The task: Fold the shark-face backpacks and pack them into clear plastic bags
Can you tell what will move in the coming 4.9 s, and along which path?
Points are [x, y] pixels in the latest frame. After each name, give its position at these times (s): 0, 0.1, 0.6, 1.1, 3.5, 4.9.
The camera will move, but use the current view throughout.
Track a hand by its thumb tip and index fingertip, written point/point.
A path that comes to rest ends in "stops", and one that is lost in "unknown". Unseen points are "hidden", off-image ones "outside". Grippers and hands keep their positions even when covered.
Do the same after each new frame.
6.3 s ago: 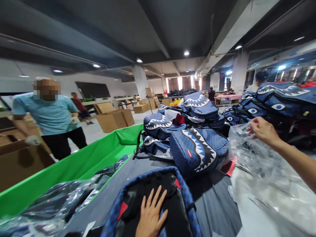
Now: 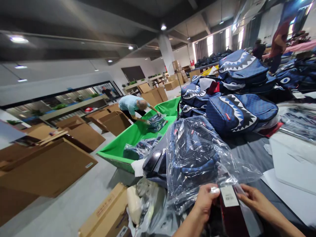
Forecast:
clear plastic bag: [200, 163] [200, 163] [199, 162] [201, 164] [194, 143] [201, 159]
left hand: [223, 190]/[219, 191] [226, 189]/[220, 190] [243, 193]/[248, 185] [236, 199]/[244, 203] unknown
right hand: [235, 193]/[229, 193] [237, 191]/[229, 191] [247, 202]/[245, 195] [254, 192]/[250, 178] [249, 174]/[258, 183] unknown

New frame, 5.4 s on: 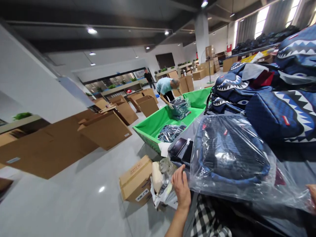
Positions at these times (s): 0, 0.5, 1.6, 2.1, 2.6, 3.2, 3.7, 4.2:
clear plastic bag: [233, 161] [234, 160] [226, 151] [234, 162] [237, 163] [222, 160] [223, 159] [225, 158]
left hand: [184, 172]/[184, 166] [231, 191]/[219, 179] unknown

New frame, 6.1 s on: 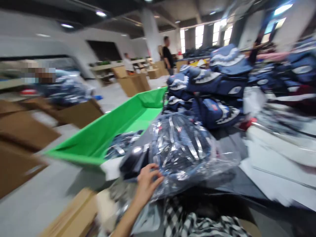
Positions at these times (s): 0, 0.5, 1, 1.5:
clear plastic bag: [187, 155] [183, 157] [180, 158] [186, 152]

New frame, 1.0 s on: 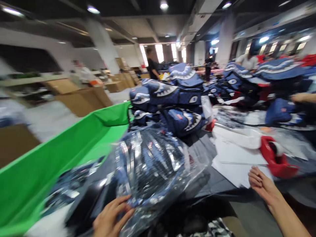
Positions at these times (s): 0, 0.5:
clear plastic bag: [156, 174] [160, 166]
right hand: [255, 164]/[261, 175] [148, 195]/[147, 189]

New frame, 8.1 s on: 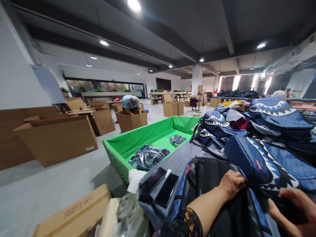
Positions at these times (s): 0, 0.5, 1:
left hand: [249, 186]/[249, 184] [252, 190]/[255, 187] unknown

